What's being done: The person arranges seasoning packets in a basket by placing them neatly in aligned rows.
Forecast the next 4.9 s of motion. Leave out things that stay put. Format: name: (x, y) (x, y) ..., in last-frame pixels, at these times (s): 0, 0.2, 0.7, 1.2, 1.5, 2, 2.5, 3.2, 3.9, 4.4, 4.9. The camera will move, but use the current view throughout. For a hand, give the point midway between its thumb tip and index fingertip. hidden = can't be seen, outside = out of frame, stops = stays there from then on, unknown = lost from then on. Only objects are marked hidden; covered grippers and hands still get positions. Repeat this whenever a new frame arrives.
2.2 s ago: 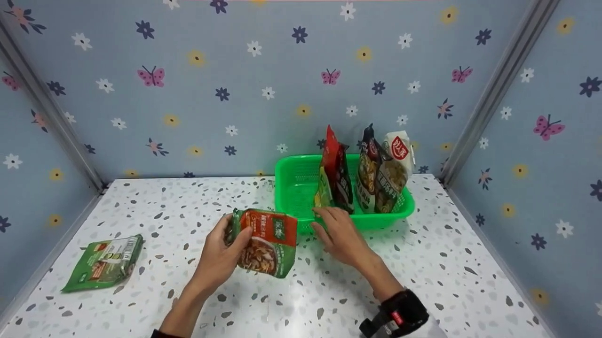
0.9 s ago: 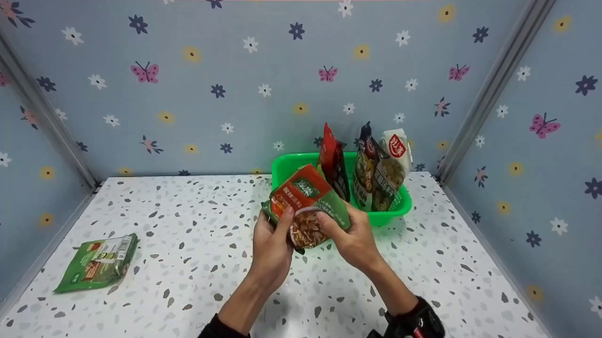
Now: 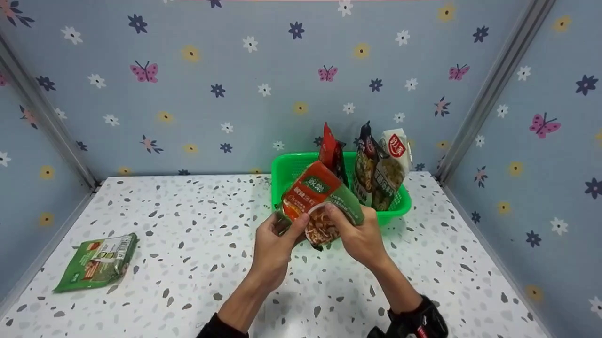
red-orange and green seasoning packet: (319, 203) (320, 202) (320, 201) (319, 204) (320, 204) (338, 187) (341, 183) (314, 177) (301, 185) stops
left hand: (297, 206) (298, 208) (295, 209) (294, 210) (289, 207) (292, 213) stops
right hand: (320, 203) (321, 202) (320, 201) (317, 205) (319, 205) (338, 196) (338, 188) (309, 174) (300, 188) stops

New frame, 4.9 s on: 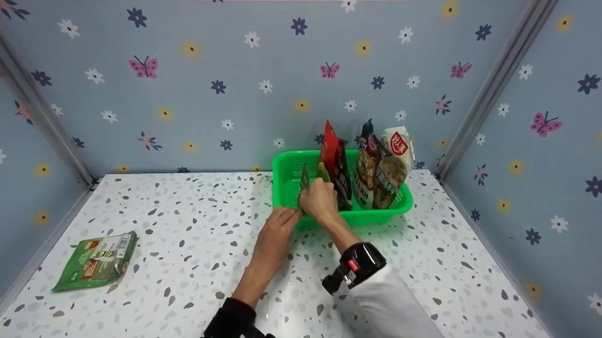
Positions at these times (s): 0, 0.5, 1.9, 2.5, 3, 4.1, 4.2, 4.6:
right hand: (301, 190) (302, 190) (309, 189) (310, 186) (315, 186) (304, 188) (303, 188) (299, 190)

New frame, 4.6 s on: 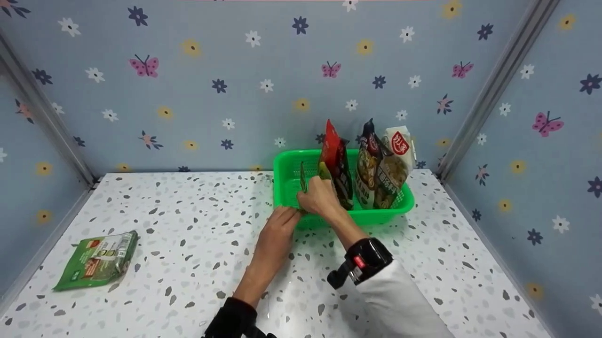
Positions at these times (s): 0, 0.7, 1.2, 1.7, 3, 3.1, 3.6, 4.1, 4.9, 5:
red-orange and green seasoning packet: (303, 184) (301, 184) (300, 185) (299, 185) (301, 185) (300, 186) (300, 186) (298, 188) (290, 188) (289, 189)
right hand: (299, 189) (294, 189) (295, 190) (299, 182) (300, 175) (300, 175) (299, 176) (293, 180) (288, 174) (287, 174)

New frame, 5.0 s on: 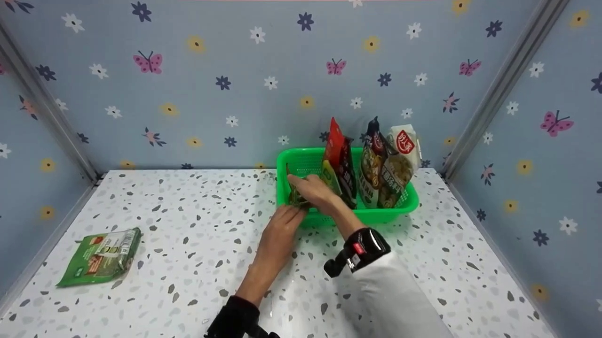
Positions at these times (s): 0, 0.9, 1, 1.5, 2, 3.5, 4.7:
green and brown seasoning packet: (102, 256) (102, 256) (102, 256) (102, 256) (102, 256) (115, 254) (202, 222)
left hand: (295, 211) (295, 213) (295, 215) (272, 219) (168, 214) (86, 245) (189, 205)
right hand: (291, 173) (296, 185) (297, 192) (324, 211) (334, 209) stops

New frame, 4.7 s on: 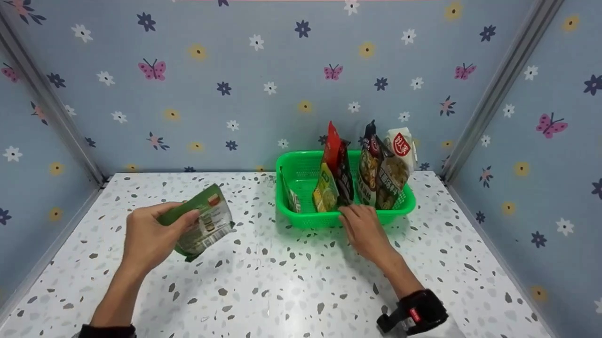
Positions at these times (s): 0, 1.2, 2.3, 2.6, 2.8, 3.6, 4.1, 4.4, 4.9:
green and brown seasoning packet: (200, 222) (306, 246) (323, 224) (324, 224) (324, 225) (297, 208) (312, 215) (315, 218) (315, 220)
left hand: (189, 205) (301, 231) (306, 226) (309, 230) (308, 231) (278, 210) (285, 223) (296, 233) (299, 237)
right hand: (330, 211) (308, 234) (328, 216) (329, 216) (329, 217) (317, 209) (307, 215) (311, 219) (322, 229)

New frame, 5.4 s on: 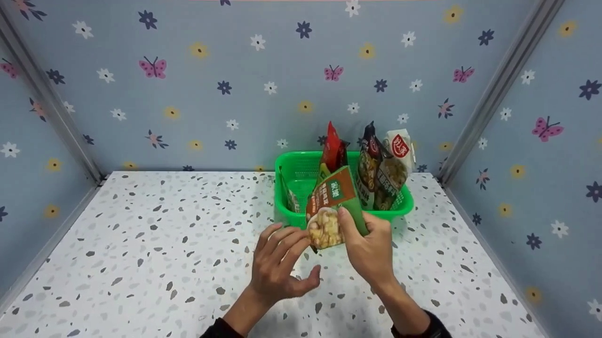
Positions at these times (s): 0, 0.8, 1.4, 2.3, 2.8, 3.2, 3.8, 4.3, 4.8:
green and brown seasoning packet: (333, 207) (349, 196) (333, 176) (311, 182) (306, 184) (305, 185) (303, 185) (298, 186) (305, 185)
left hand: (308, 244) (294, 219) (293, 212) stops
right hand: (335, 218) (349, 203) (332, 175) (307, 176) (302, 183) (304, 186) (302, 186) (298, 191) (303, 181)

